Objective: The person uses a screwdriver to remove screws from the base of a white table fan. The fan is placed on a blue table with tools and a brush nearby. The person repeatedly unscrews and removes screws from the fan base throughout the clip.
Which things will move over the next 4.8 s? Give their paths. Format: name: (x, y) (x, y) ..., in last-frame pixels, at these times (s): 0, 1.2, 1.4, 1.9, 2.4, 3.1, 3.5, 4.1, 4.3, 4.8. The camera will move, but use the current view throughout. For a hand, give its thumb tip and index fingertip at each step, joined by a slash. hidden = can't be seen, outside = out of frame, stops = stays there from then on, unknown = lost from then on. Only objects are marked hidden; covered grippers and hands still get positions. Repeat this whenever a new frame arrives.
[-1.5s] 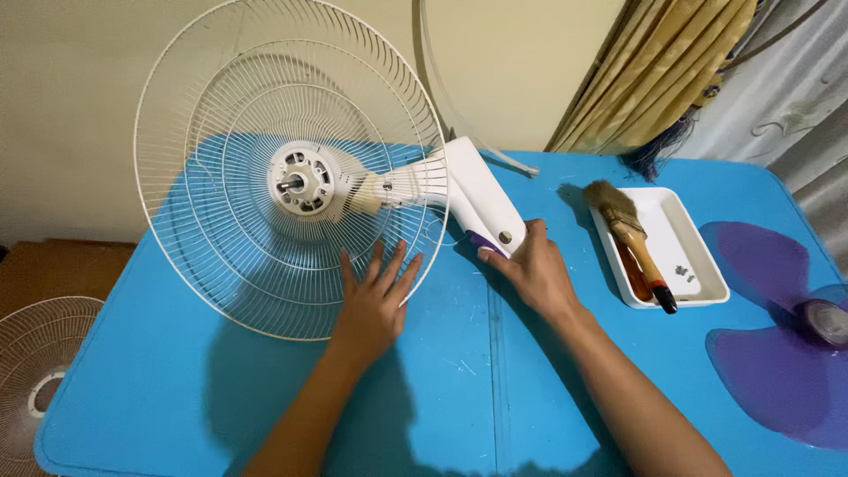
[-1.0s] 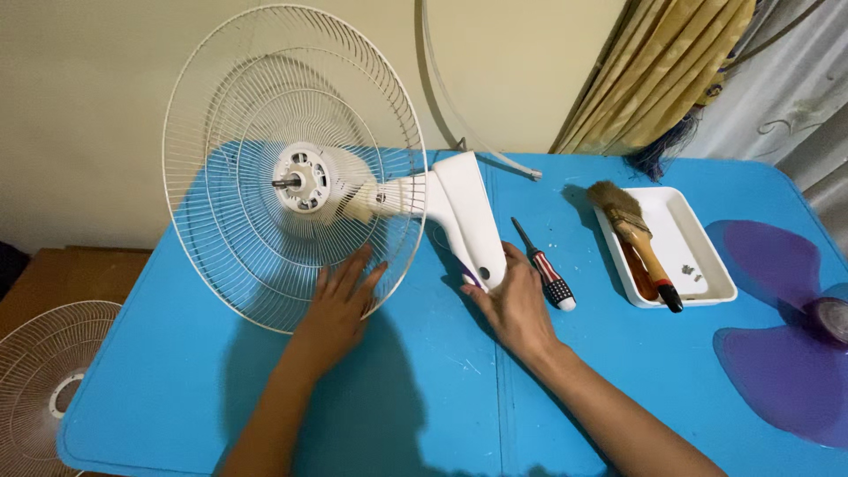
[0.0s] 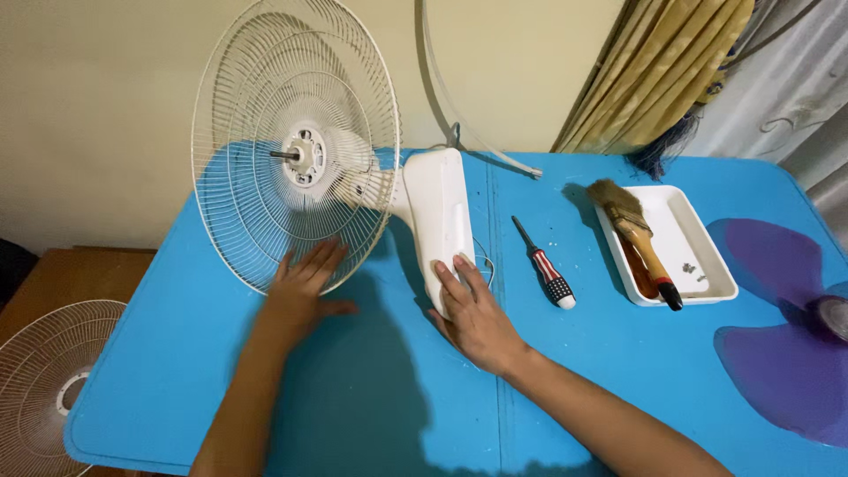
white table fan: (347, 172) (342, 178) (333, 181) (333, 186) (327, 184) (331, 187) (326, 187) stops
stars-and-stripes screwdriver: (545, 266) (545, 266) (545, 266) (545, 266) (545, 266) (536, 266) (527, 229) (492, 242) (495, 242) (491, 248)
left hand: (354, 311)/(343, 248) (443, 279)/(423, 240) (423, 290)/(401, 243) (402, 301)/(381, 250) (442, 247)/(414, 190) (423, 238)/(412, 197) stops
right hand: (431, 313)/(442, 289) (457, 279)/(467, 234) (432, 289)/(437, 244) (407, 309)/(428, 238) (408, 312)/(434, 241) (528, 290)/(553, 274) (551, 237)/(544, 244) (510, 253)/(515, 243) (508, 261)/(511, 239) (500, 261)/(509, 251)

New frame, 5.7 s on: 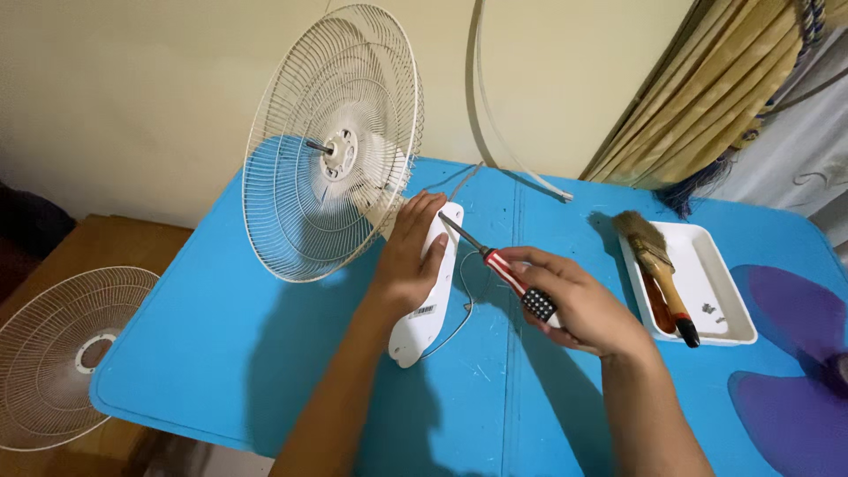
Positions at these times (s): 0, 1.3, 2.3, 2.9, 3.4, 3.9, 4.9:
stars-and-stripes screwdriver: (501, 265) (508, 250) (514, 246) (512, 247) (516, 240) (513, 250) (516, 249)
right hand: (529, 273)/(506, 262) (539, 249)/(526, 243) (537, 259)/(560, 218) (525, 283)/(526, 242) (580, 237)/(556, 225) (531, 289)/(535, 234) (543, 266)/(561, 214)

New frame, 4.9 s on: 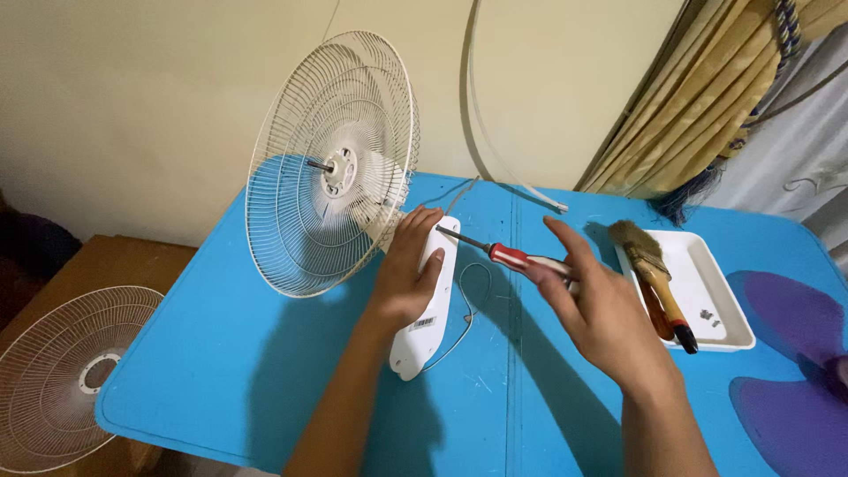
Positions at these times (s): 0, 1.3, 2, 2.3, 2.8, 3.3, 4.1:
right hand: (536, 273)/(552, 223) (563, 237)/(562, 271) (551, 252)/(569, 277) (547, 254)/(564, 287) (542, 257)/(564, 284) (537, 266)/(569, 267) (567, 244)/(572, 297)

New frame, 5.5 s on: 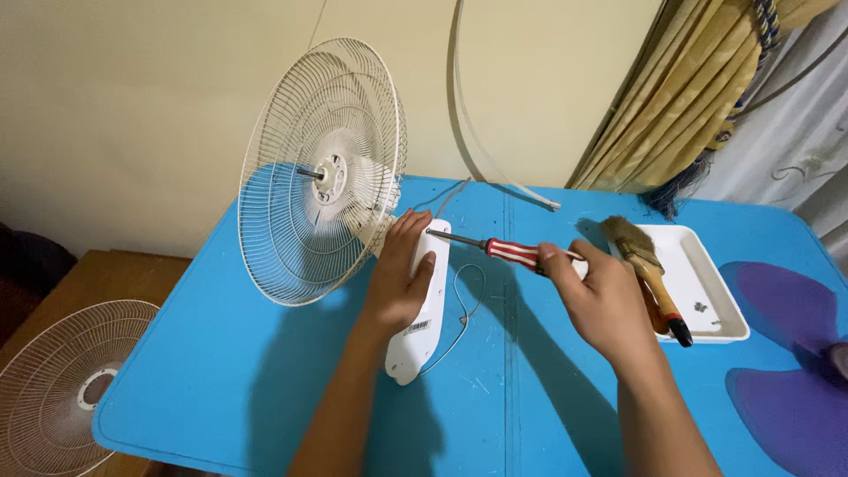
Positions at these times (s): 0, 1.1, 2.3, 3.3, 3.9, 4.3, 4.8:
right hand: (544, 250)/(569, 281) (524, 271)/(547, 281) (554, 243)/(569, 278) (545, 248)/(566, 297) (554, 245)/(565, 274) (554, 240)/(538, 243) (549, 250)/(544, 238)

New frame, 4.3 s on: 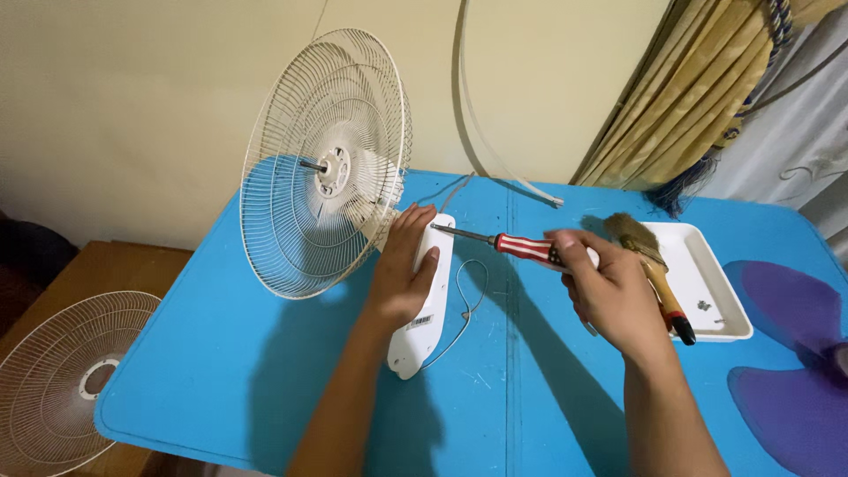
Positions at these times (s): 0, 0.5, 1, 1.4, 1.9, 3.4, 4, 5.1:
stars-and-stripes screwdriver: (515, 245) (513, 251) (513, 250) (513, 240) (514, 252) (619, 275) (738, 324) (806, 346)
small metal screw: (435, 227) (433, 226) (435, 228) (435, 227) (439, 228) (518, 274) (643, 297) (727, 308)
left hand: (436, 250)/(433, 211) (436, 249)/(432, 211) (436, 251)/(432, 213) (437, 251)/(432, 213) (437, 250)/(438, 219) (507, 286)/(522, 268) (642, 303)/(651, 291) (683, 304)/(711, 298)
right hand: (560, 235)/(542, 238) (554, 245)/(549, 232) (570, 233)/(574, 303) (554, 238)/(559, 260) (551, 251)/(533, 260) (686, 244)/(655, 266) (815, 311)/(776, 327) outside/(844, 362)

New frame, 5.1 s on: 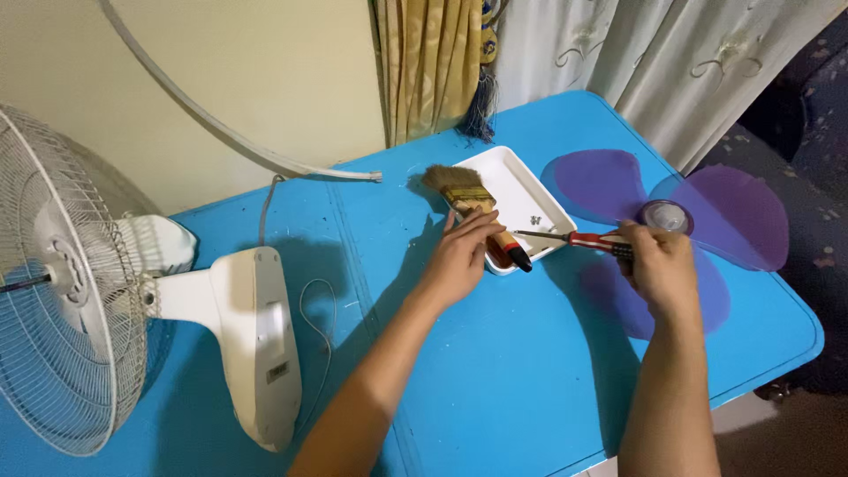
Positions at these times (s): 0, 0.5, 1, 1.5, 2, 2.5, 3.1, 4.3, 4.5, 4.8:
white table fan: (119, 276) (119, 276) (119, 276) (119, 276) (105, 279) (94, 285) (87, 290) (85, 294) (87, 295) (92, 294)
stars-and-stripes screwdriver: (582, 240) (568, 241) (576, 229) (535, 222) (333, 274) (300, 256) (253, 266) (287, 250) (287, 268) (267, 296)
left hand: (481, 244)/(502, 228) (459, 255)/(477, 242) (416, 280)/(435, 267) (319, 325)/(326, 299) (251, 322)/(167, 293) (213, 360)/(157, 321) (176, 387)/(135, 339) (164, 321)/(141, 297) (157, 331)/(134, 302) (158, 335)/(136, 306)
right hand: (630, 224)/(611, 241) (601, 229)/(602, 230) (625, 223)/(619, 224) (585, 215)/(570, 223) (360, 253)/(362, 263) (320, 230)/(332, 250) (290, 278)/(279, 272) (320, 236)/(319, 248) (317, 251)/(323, 262) (292, 284)/(303, 280)

